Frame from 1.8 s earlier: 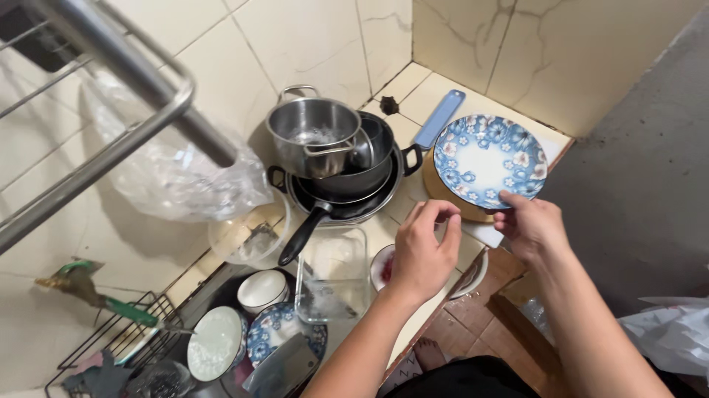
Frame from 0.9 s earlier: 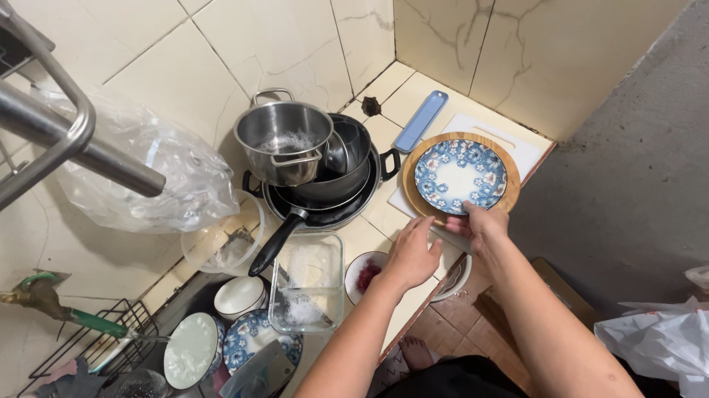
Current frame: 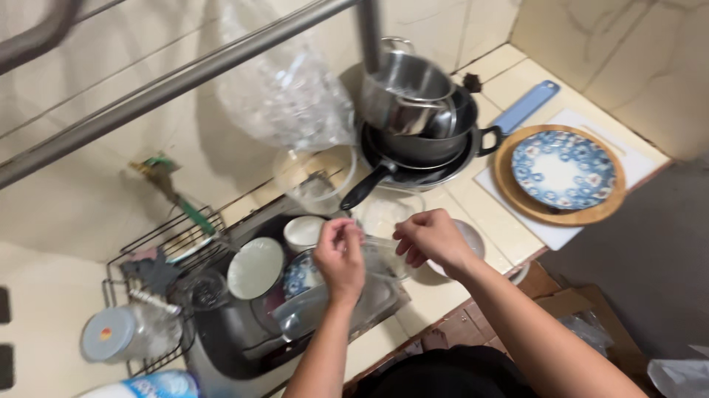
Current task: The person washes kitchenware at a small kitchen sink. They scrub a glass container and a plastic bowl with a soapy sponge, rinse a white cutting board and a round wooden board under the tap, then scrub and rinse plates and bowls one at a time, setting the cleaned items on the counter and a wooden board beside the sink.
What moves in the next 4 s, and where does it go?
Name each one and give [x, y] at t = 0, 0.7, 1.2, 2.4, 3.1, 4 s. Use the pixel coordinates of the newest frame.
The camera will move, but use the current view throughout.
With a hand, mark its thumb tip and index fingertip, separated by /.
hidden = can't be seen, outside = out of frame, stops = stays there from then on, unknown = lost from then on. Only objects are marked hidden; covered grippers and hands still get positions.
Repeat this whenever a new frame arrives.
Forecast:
blue floral plate: [307, 274] [317, 275] [326, 274] [271, 253] [276, 254] [278, 258]
wide steel cleaver: [316, 311] [303, 314] [297, 315] [284, 321] [244, 328] [244, 328]
left hand: [351, 226]/[353, 223] [273, 333]/[274, 329] [279, 341]/[280, 333] [274, 343]/[276, 333] [233, 298]/[242, 305] [222, 268]/[241, 269]
right hand: [400, 225]/[397, 241] [311, 255]/[313, 254] [320, 244]/[322, 241] [279, 228]/[284, 226] [294, 228]/[294, 227] [237, 274]/[239, 236]

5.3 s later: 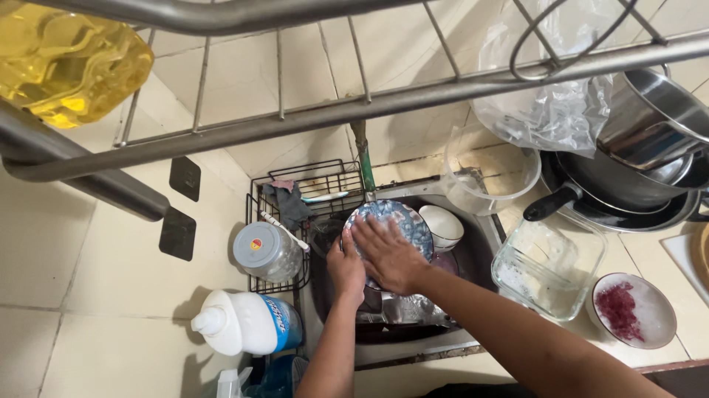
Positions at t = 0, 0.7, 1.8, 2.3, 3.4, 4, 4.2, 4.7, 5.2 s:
blue floral plate: [388, 240] [400, 245] [389, 236] [390, 236] [388, 238] [393, 239] [381, 240] [389, 255] [383, 255]
brass tap handle: hidden [350, 91] [348, 84] [349, 84] hidden [353, 107] stops
left hand: [346, 230]/[353, 231] [370, 229]/[370, 235] [357, 228]/[360, 231] [358, 228]/[360, 231] [358, 229]/[360, 231] [347, 227]/[359, 231] [343, 232]/[351, 236] [354, 237]/[359, 239] [342, 234]/[357, 242]
right hand: [363, 263]/[355, 228] [369, 111]/[342, 80] [347, 102]/[344, 102] [350, 100]/[347, 102] [378, 182]/[380, 159] [360, 272]/[353, 232] [377, 299]/[361, 274] [381, 263]/[390, 222] [394, 319]/[378, 287]

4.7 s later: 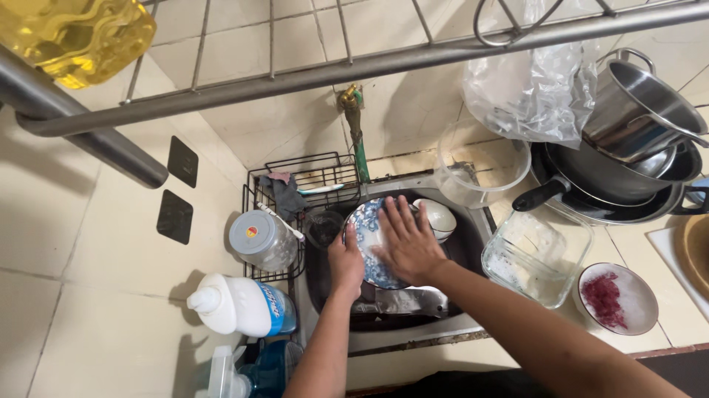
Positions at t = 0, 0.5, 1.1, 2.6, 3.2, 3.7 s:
blue floral plate: [384, 242] [378, 242] [423, 244] outside outside outside
left hand: [351, 225]/[356, 228] [339, 221]/[353, 230] [368, 218]/[381, 229] [650, 246]/[652, 259] outside outside
right hand: [376, 249]/[385, 211] [387, 302]/[373, 271] [441, 262]/[436, 258] outside outside outside

